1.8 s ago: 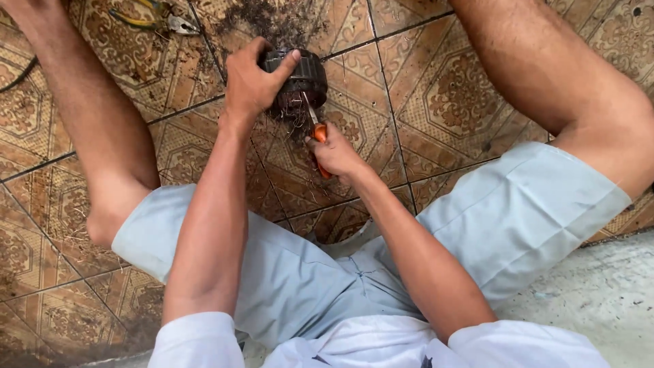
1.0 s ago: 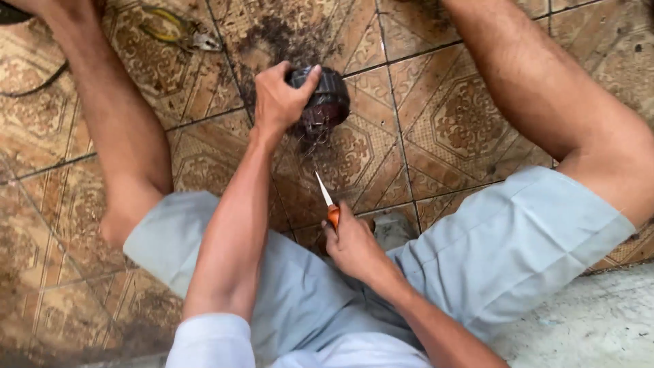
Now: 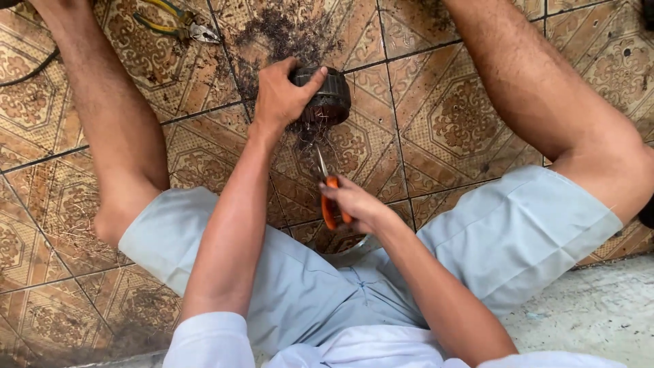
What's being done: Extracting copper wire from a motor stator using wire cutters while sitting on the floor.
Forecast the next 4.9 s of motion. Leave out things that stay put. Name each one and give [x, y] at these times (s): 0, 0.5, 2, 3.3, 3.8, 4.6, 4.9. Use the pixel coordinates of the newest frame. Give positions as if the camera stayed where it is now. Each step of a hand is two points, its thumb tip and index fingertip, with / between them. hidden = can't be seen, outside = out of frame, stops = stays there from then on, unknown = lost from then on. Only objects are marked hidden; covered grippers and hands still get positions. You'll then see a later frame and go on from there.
dark motor stator with copper windings: [319, 95] [323, 95] [324, 96] [325, 91] [333, 93] stops
orange-handled needle-nose pliers: [330, 185] [323, 161] [325, 165] [320, 152] [326, 168] [337, 161] [337, 157]
left hand: [325, 72]/[303, 86] [327, 73]/[310, 78] [323, 66]/[310, 80] [332, 70]/[303, 67] [340, 69]/[313, 70] [337, 75]/[315, 75] [342, 75]/[318, 75]
right hand: [323, 186]/[320, 186] [314, 163]/[321, 155] [319, 176]/[323, 172] [320, 154]/[316, 151] [320, 176]/[319, 176] [323, 164]/[333, 163] [326, 161]/[331, 162]

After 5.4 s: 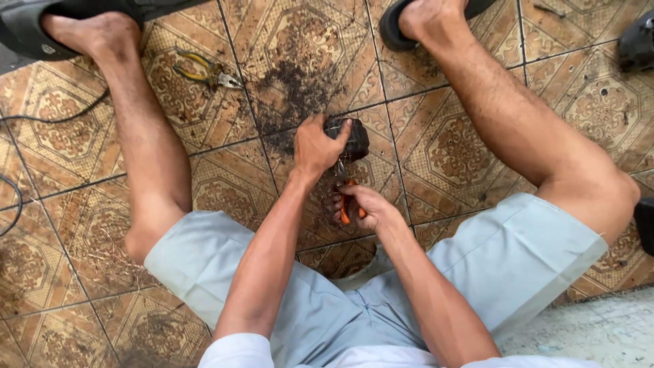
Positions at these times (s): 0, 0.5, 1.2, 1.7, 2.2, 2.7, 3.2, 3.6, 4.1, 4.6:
right hand: [339, 190]/[338, 191] [343, 194]/[344, 194] [335, 188]/[336, 199] [335, 189]/[338, 197] [334, 180]/[333, 189] [339, 189]/[337, 196] [334, 182]/[333, 188] [342, 177]/[341, 185] [341, 194]/[344, 203] [347, 199]/[352, 193]

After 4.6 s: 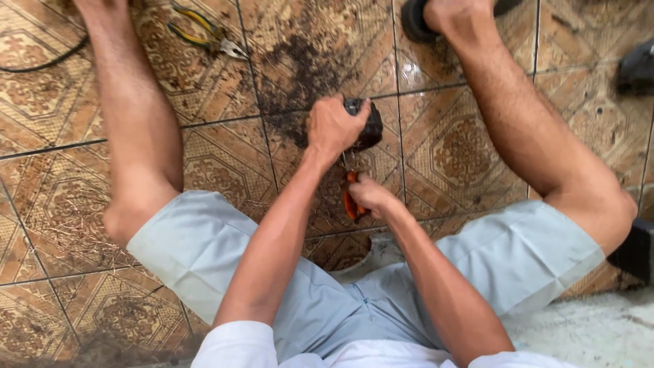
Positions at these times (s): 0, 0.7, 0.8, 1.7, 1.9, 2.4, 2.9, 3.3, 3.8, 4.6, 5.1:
dark motor stator with copper windings: [357, 124] [357, 126] [360, 127] [359, 132] [365, 134] [352, 109] [343, 103] [345, 104] [343, 105] [341, 106] [348, 109]
orange-handled needle-nose pliers: [350, 181] [352, 177] [354, 176] [353, 178] [356, 180] [351, 197] [353, 168] [349, 165] [361, 164] [349, 154] [350, 146]
left hand: [365, 108]/[345, 114] [370, 109]/[350, 115] [371, 109]/[351, 115] [369, 114]/[348, 118] [378, 123]/[356, 121] [368, 95]/[343, 96] [361, 81]/[328, 72] [359, 81]/[326, 72] [357, 81]/[327, 71] [353, 83]/[321, 76] [368, 96]/[337, 100]
right hand: [346, 187]/[350, 181] [351, 178]/[351, 189] [350, 177]/[350, 187] [348, 177]/[349, 176] [347, 189]/[350, 185] [345, 206]/[348, 201] [347, 175]/[348, 171] [345, 175]/[345, 169] [352, 166]/[352, 150] [347, 158]/[344, 152] [344, 148]/[341, 146]

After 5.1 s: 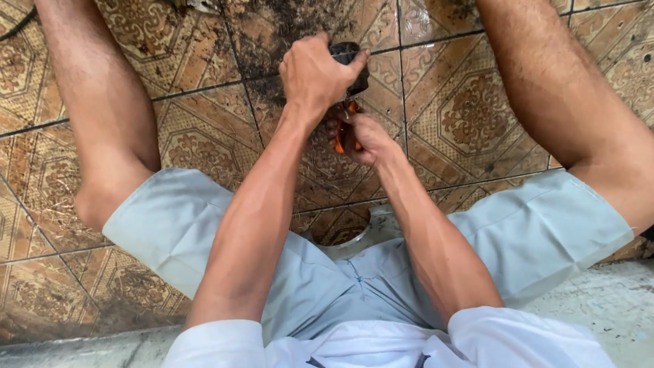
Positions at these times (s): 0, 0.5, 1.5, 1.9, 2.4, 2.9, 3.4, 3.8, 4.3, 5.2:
dark motor stator with copper windings: [341, 70] [345, 89] [353, 84] [353, 88] [351, 71] [344, 48] [340, 54] [347, 50] [334, 56] [366, 55]
orange-handled needle-nose pliers: [346, 113] [353, 133] [353, 122] [356, 128] [356, 139] [339, 203] [364, 138] [382, 152] [350, 145] [307, 166]
left hand: [364, 52]/[329, 58] [363, 62]/[339, 57] [374, 65]/[346, 69] [371, 64]/[342, 73] [357, 30]/[330, 40] [359, 30]/[333, 44] [356, 30]/[320, 16] [364, 19]/[334, 15] [290, 49]/[274, 48] [386, 64]/[362, 34]
right hand: [340, 117]/[336, 114] [348, 139]/[348, 135] [369, 134]/[366, 115] [352, 147]/[353, 150] [358, 152]/[358, 140] [341, 220]/[343, 213] [374, 159]/[369, 147] [380, 164]/[381, 155] [339, 149]/[343, 142] [313, 182]/[315, 168]

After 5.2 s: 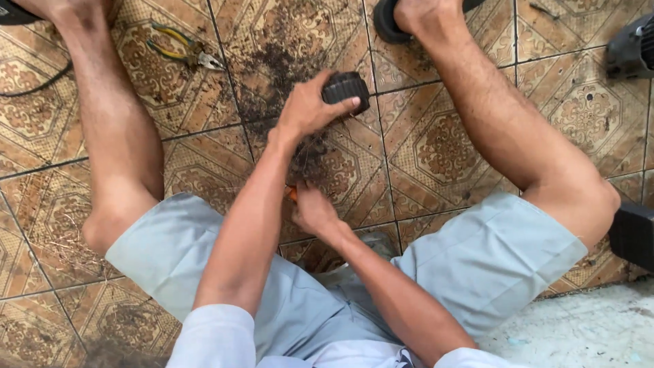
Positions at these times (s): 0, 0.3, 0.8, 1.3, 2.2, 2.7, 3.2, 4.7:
dark motor stator with copper windings: [341, 95] [331, 90] [333, 113] [337, 121] [334, 114] [334, 114] [333, 116] [331, 122]
orange-handled needle-nose pliers: [292, 193] [330, 197] [359, 181] [360, 165] [356, 165] [364, 163] stops
left hand: [358, 103]/[337, 79] [338, 99]/[318, 67] [345, 118]/[330, 92] [349, 131]/[337, 102] [345, 119]/[331, 95] [340, 120]/[325, 90] [339, 121]/[323, 91] [339, 129]/[329, 104]
right hand: [298, 208]/[300, 195] [327, 211]/[327, 205] [361, 186]/[364, 180] [358, 171]/[363, 170] [350, 173]/[356, 174] [362, 170]/[364, 179] [360, 169]/[363, 174] [362, 159]/[361, 170]

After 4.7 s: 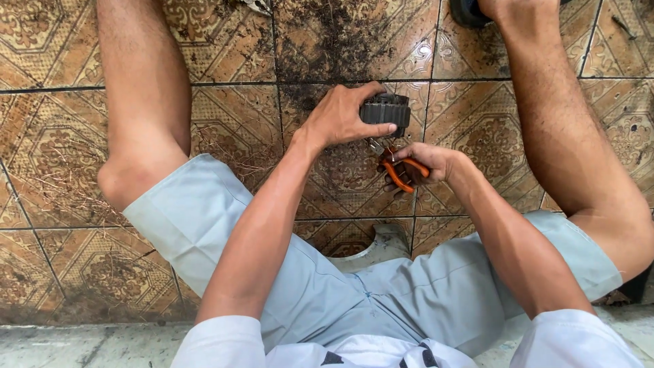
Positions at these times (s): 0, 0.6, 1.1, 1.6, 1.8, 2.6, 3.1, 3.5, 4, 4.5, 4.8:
dark motor stator with copper windings: [382, 114] [381, 110] [379, 104] [382, 105] [383, 106] [380, 105] [382, 100] [382, 111] [374, 111] stops
orange-handled needle-nose pliers: [392, 160] [384, 165] [378, 174] [371, 165] [369, 165] [366, 165] [372, 177] [365, 168] [377, 163] [369, 160] [370, 159]
left hand: [395, 127]/[384, 93] [396, 122]/[383, 91] [396, 108]/[376, 78] [397, 118]/[380, 89] [397, 120]/[382, 90] [397, 113]/[380, 83] [407, 112]/[384, 85] [407, 127]/[387, 97] [376, 160]/[369, 166] [371, 151]/[352, 162] [368, 152]/[365, 161]
right hand: [393, 155]/[389, 167] [378, 167]/[379, 171] [372, 170]/[372, 173] [371, 151]/[363, 166] [369, 151]/[361, 165] [359, 171]/[358, 178] [367, 188]/[369, 187] [364, 174]/[361, 179] [359, 176]/[361, 178] [378, 167]/[382, 168] [381, 167]/[384, 164]

